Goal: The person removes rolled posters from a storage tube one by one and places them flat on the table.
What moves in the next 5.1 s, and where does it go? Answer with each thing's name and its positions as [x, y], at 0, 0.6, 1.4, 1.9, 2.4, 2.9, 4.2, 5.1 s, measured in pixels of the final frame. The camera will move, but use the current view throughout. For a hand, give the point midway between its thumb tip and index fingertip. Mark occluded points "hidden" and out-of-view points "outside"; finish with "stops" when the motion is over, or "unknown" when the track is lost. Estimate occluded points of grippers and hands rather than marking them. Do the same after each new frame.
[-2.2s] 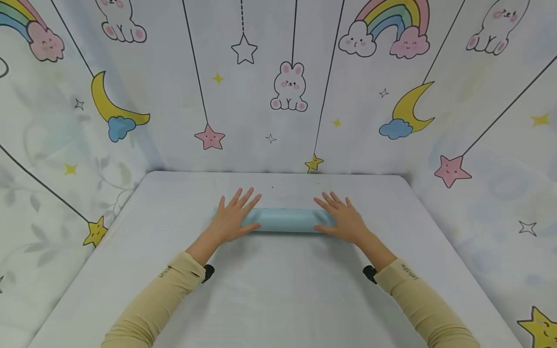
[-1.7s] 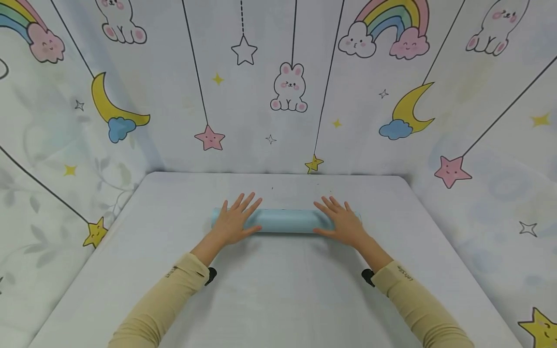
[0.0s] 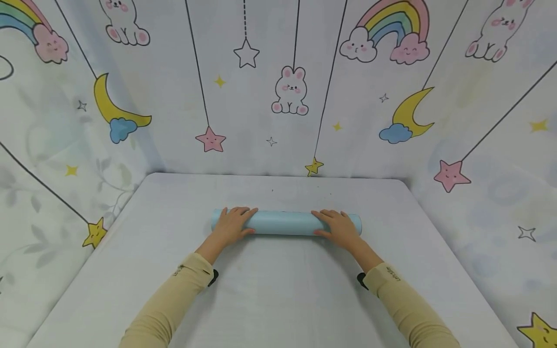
light blue storage tube: [286, 223] [293, 228] [310, 237] stops
left hand: [257, 221] [264, 226] [278, 236] [278, 237] [279, 236] [278, 237] [277, 235] [235, 231]
right hand: [315, 223] [324, 228] [340, 237] [340, 238] [338, 238] [314, 238] [299, 238] [300, 239]

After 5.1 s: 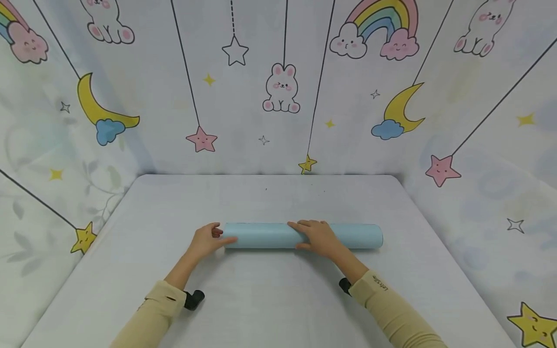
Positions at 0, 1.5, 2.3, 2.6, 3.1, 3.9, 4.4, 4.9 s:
light blue storage tube: [303, 235] [307, 236] [315, 236] [323, 237] [337, 238] [357, 240] stops
poster with dark print and white back: hidden [227, 236] [228, 236] [233, 237] [238, 237] [251, 236] stops
left hand: [228, 231] [230, 238] [222, 236] [222, 236] [217, 235] [214, 234] [214, 235] [216, 225]
right hand: [294, 237] [299, 237] [306, 238] [315, 238] [328, 239] [348, 241] stops

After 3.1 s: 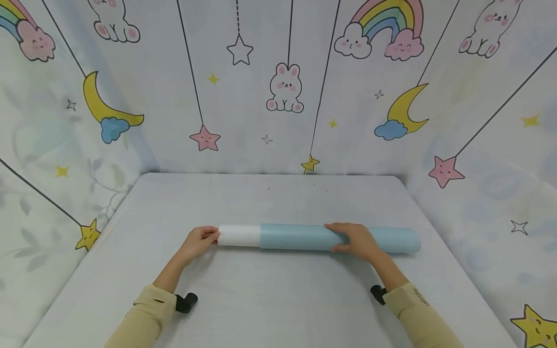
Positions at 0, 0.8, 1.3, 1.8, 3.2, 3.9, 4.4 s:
light blue storage tube: [339, 238] [359, 240] stops
poster with dark print and white back: [241, 236] [254, 236] [254, 236] [255, 235] [255, 237] [254, 237] [243, 237]
left hand: [220, 234] [217, 233] [217, 234] [220, 224] [275, 241] [272, 244] [258, 244]
right hand: [331, 239] [351, 241] stops

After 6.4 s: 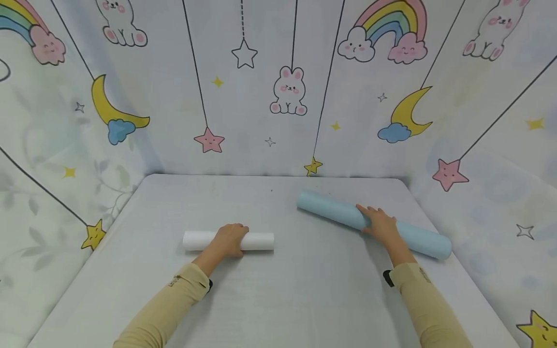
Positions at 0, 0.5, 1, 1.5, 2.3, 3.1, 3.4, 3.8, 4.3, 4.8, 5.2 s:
light blue storage tube: [370, 223] [381, 215] [391, 214] stops
poster with dark print and white back: [229, 241] [229, 241] [229, 241] [228, 240] [233, 241] [257, 246] [266, 249] [272, 251] [281, 249] [287, 247] [287, 245]
left hand: [245, 246] [245, 245] [246, 245] [246, 245] [251, 247] [273, 254] [282, 256] [287, 258] [281, 253] [270, 250] [263, 247]
right hand: [363, 219] [374, 207] [383, 205] [383, 205] [348, 221] [300, 247] [294, 253] [295, 255] [303, 253] [310, 252] [314, 251]

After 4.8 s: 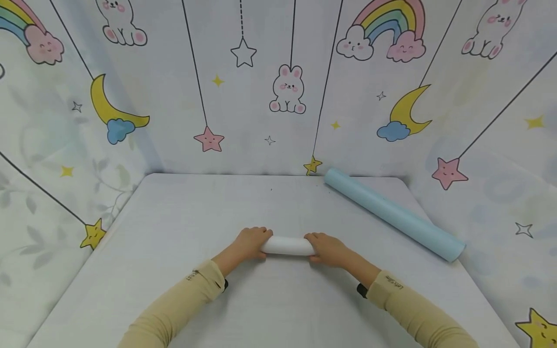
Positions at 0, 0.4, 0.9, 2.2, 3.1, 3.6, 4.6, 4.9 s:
left hand: [270, 248] [263, 246] [264, 244] [286, 225] [309, 226] [309, 243] [279, 241] [276, 244]
right hand: [309, 250] [313, 249] [313, 246] [300, 261] [302, 264] [302, 269] [294, 268] [297, 268]

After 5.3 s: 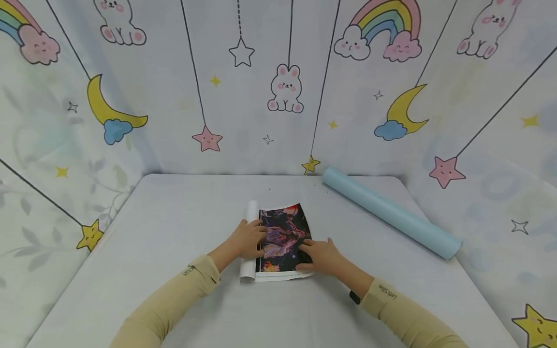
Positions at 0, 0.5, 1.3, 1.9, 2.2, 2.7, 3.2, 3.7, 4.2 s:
poster with dark print and white back: [277, 243] [274, 243] [280, 243] [280, 242] [279, 243] [281, 241] [280, 237] [284, 229] [280, 230]
left hand: [266, 246] [249, 247] [236, 249] unknown
right hand: [299, 259] [305, 260] [320, 260] [321, 260] [321, 260] [325, 251] [327, 241] [314, 217] [303, 209]

